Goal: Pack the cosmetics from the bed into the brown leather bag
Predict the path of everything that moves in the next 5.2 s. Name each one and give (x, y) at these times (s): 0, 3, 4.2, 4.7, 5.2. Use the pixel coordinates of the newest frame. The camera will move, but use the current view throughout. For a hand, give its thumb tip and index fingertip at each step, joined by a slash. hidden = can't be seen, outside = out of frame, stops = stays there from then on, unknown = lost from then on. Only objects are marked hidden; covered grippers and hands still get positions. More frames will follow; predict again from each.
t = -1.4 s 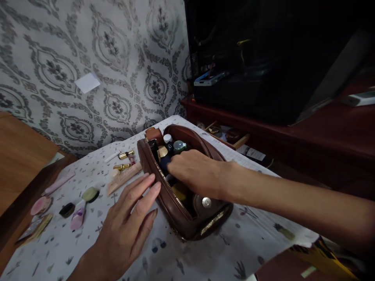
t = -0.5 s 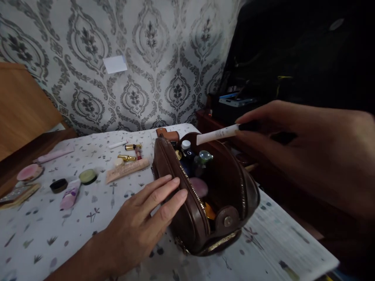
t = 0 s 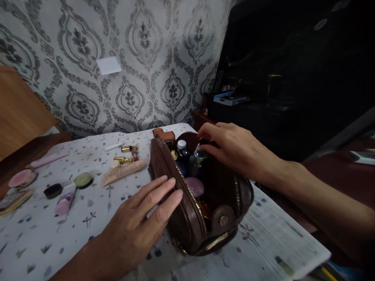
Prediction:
left hand: (162, 212)/(181, 194) (163, 213)/(177, 187) (58, 191)/(63, 187) unknown
right hand: (202, 144)/(198, 139) (191, 141)/(185, 144) (82, 259)/(80, 249) (90, 262)/(88, 255) (93, 258)/(89, 252)

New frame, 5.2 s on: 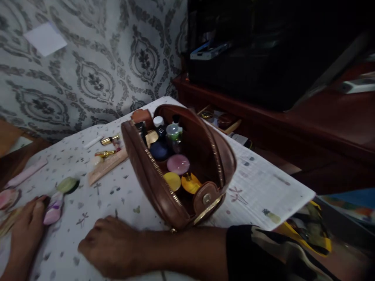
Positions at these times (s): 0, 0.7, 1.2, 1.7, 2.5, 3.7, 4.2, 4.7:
long pink tube with silver cap: (26, 173) (26, 173) (26, 173) (26, 173) (33, 170) (41, 181) (68, 220) (70, 221)
small brown jar with black lid: hidden (42, 203) (35, 208) stops
right hand: (92, 256)/(87, 252) (85, 242)/(79, 246) (61, 231)/(70, 225) (61, 232)/(74, 224) (63, 228)/(69, 231) (63, 231)/(69, 229) (88, 212)/(87, 202) (91, 215)/(95, 210)

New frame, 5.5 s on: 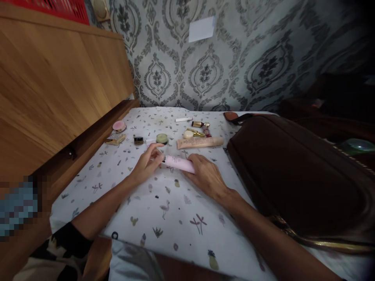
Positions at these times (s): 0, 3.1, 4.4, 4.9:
long pink tube with silver cap: (179, 163) (370, 172) (330, 142) (363, 154)
left hand: (163, 155)/(164, 149) (297, 119)/(256, 140) (344, 209)/outside (341, 208)/outside

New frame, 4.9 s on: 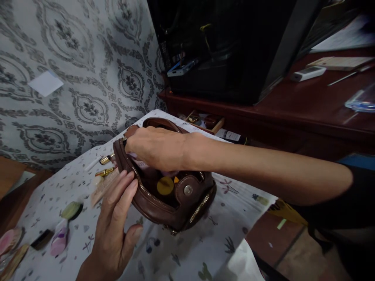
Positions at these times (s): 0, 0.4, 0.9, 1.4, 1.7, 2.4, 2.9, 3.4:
long pink tube with silver cap: (138, 160) (141, 159) (143, 158) (145, 156) (147, 158) (149, 166) (150, 168) (147, 156)
left hand: (139, 220)/(136, 183) (139, 220)/(136, 182) (142, 218)/(136, 180) (146, 223)/(131, 181) (131, 218)/(119, 187) (112, 204)/(109, 189) (114, 210)/(114, 198) (100, 185)/(102, 163)
right hand: (139, 156)/(136, 164) (141, 155)/(134, 161) (138, 156)/(133, 161) (139, 151)/(140, 154) (137, 152)/(141, 152) (137, 149)/(133, 155) (133, 151)/(131, 151) unknown

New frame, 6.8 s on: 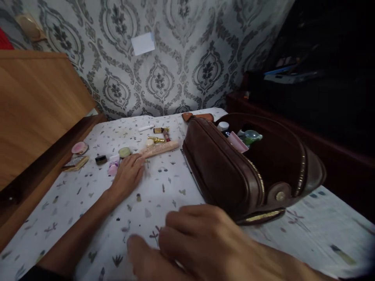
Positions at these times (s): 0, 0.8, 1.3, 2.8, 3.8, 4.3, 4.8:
green jar with dark lid: (125, 152) (128, 152) (133, 161) stops
small brown jar with black lid: (101, 160) (101, 160) (101, 160) (104, 157) (114, 161) (137, 172) (147, 165)
left hand: (143, 166)/(146, 161) (127, 160)/(131, 152) (124, 158)/(127, 151) (105, 158)/(104, 155) (110, 159)/(115, 155) (134, 177)/(139, 166) (138, 155)/(140, 154)

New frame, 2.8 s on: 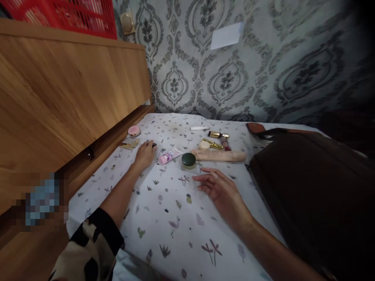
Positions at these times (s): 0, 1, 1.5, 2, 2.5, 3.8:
small brown jar with black lid: (154, 145) (170, 153) (197, 174) (205, 169) stops
small dark bottle with gold cap: (217, 134) (217, 134) (217, 134) (217, 134) (221, 134) (194, 139)
left hand: (155, 146)/(154, 143) (171, 150)/(173, 147) (197, 178)/(202, 168) (202, 156)/(200, 155) (216, 140)/(217, 134) (201, 141)/(206, 142)
right hand: (211, 172)/(203, 170) (209, 173)/(200, 172) (206, 176)/(200, 170) (220, 170)/(219, 169) (222, 171)/(218, 169) (222, 171)/(212, 172)

